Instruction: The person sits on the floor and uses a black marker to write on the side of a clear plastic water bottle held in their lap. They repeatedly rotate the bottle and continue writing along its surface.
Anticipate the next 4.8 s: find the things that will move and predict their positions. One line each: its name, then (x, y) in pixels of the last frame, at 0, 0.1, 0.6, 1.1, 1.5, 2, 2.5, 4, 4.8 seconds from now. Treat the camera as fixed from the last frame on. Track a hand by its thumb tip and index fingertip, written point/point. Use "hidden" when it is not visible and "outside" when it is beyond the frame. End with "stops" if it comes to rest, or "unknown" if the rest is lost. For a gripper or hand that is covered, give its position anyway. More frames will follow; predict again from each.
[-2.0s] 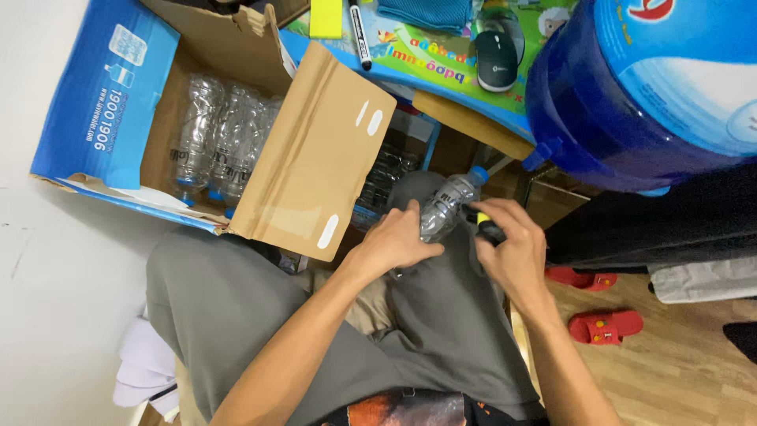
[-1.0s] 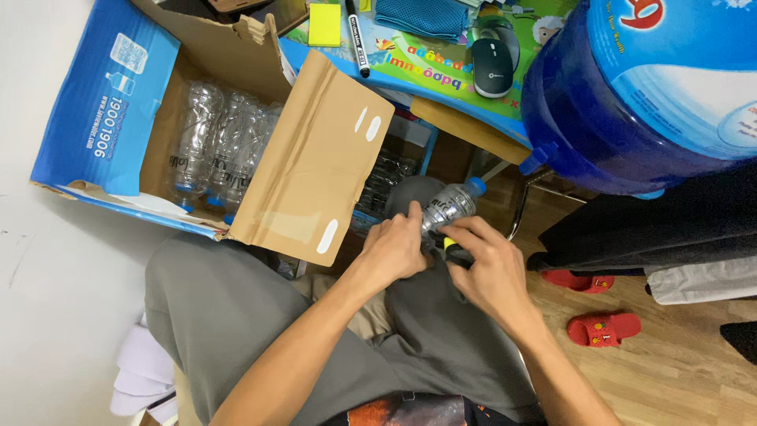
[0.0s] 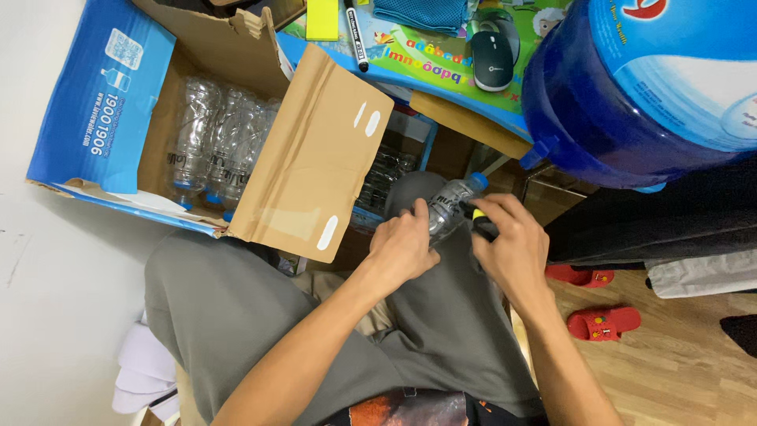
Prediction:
black and yellow marker with grey cloth: (481, 222) (472, 226) (458, 249) (474, 234) (469, 236) (487, 221) (468, 232) (478, 239) (497, 218)
right hand: (478, 231)/(473, 202) (471, 239)/(463, 211) (459, 256)/(444, 232) (470, 249)/(457, 218) (468, 244)/(454, 219) (482, 230)/(472, 203) (466, 244)/(457, 217) (479, 247)/(463, 221) (493, 228)/(477, 194)

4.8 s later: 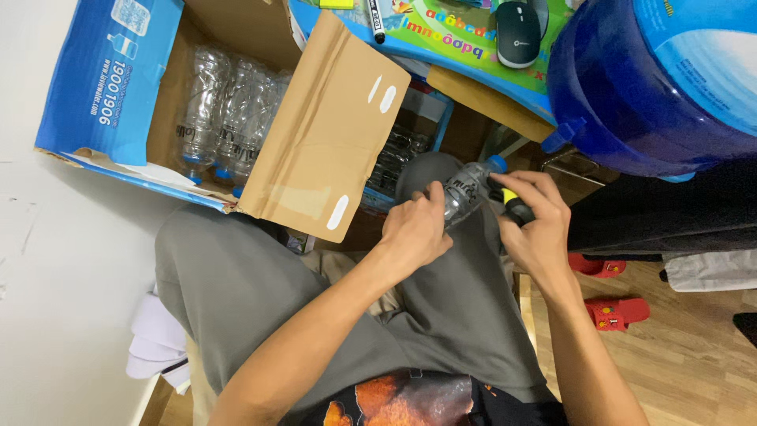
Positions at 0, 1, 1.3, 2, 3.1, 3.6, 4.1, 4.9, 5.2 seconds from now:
black and yellow marker with grey cloth: (512, 202) (492, 200) (506, 209) (546, 195) (496, 198) (495, 211) (509, 203) (510, 191) (486, 211)
right hand: (507, 212)/(492, 177) (462, 214)/(485, 173) (479, 218)/(497, 179) (503, 193)/(540, 180) (474, 203)/(487, 187) (469, 216)/(483, 201) (490, 212)/(499, 190) (500, 203)/(500, 176) (473, 224)/(474, 196)

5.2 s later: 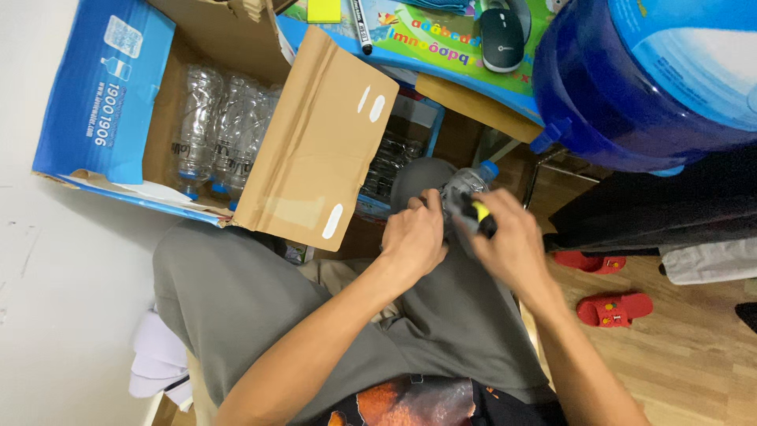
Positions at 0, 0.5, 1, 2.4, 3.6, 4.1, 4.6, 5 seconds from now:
black and yellow marker with grey cloth: (479, 214) (489, 209) (498, 194) (499, 204) (493, 202) (483, 209) (477, 213) (489, 195)
right hand: (467, 227)/(466, 200) (485, 226)/(479, 194) (495, 208)/(493, 177) (477, 213)/(491, 185) (486, 216)/(489, 185) (477, 224)/(476, 190) (468, 228)/(472, 199) (476, 209)/(487, 182)

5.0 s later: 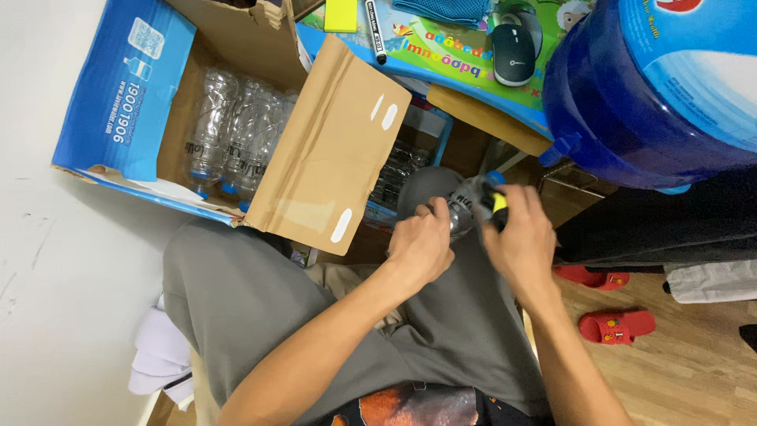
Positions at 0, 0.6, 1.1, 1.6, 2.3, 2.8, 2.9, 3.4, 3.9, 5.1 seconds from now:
black and yellow marker with grey cloth: (497, 205) (484, 221) (496, 215) (515, 201) (492, 222) (499, 215) (519, 198) (521, 198) (508, 198) (488, 222)
right hand: (483, 218)/(495, 192) (465, 232)/(478, 210) (469, 221)/(487, 203) (493, 205)/(511, 190) (465, 226)/(484, 208) (475, 220)/(492, 202) (496, 198)/(515, 184) (495, 198)/(517, 185) (495, 209)/(507, 187) (469, 231)/(479, 207)

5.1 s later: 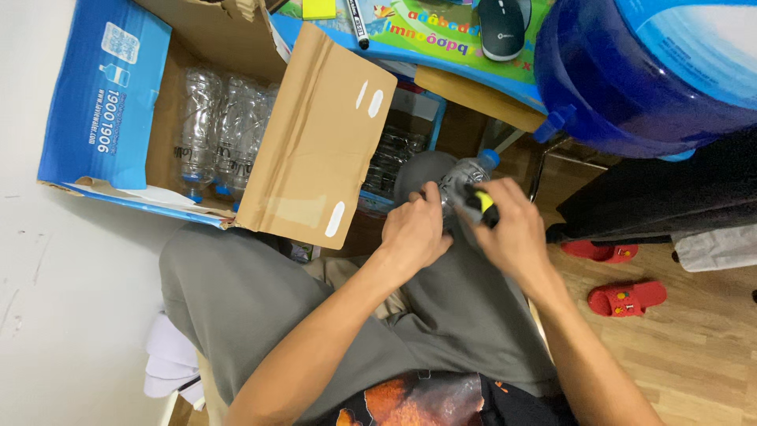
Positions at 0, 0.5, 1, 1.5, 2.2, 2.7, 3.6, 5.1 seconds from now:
black and yellow marker with grey cloth: (483, 205) (500, 187) (492, 194) (498, 187) (485, 195) (487, 192) (499, 177) (500, 183)
right hand: (463, 216)/(473, 190) (475, 184)/(494, 172) (467, 203)/(484, 180) (471, 195)/(491, 171) (464, 203)/(479, 179) (464, 198)/(481, 178) (492, 193)/(495, 160) (486, 196)/(491, 169)

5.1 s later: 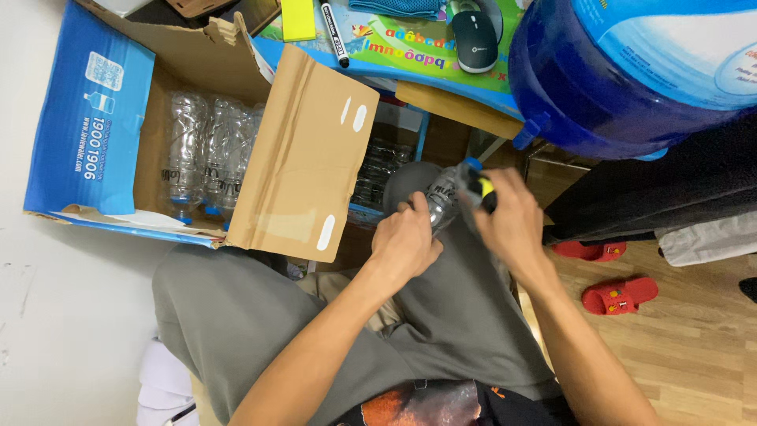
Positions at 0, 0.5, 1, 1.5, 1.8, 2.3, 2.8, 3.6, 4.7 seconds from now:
black and yellow marker with grey cloth: (484, 191) (479, 199) (468, 214) (464, 217) (477, 194) (477, 190) (490, 179) (489, 197) (471, 202)
right hand: (471, 203)/(475, 177) (470, 214)/(469, 185) (462, 230)/(455, 198) (458, 234)/(455, 203) (473, 210)/(472, 182) (469, 206)/(473, 178) (483, 193)/(485, 167) (477, 208)/(477, 186) (458, 214)/(464, 191)

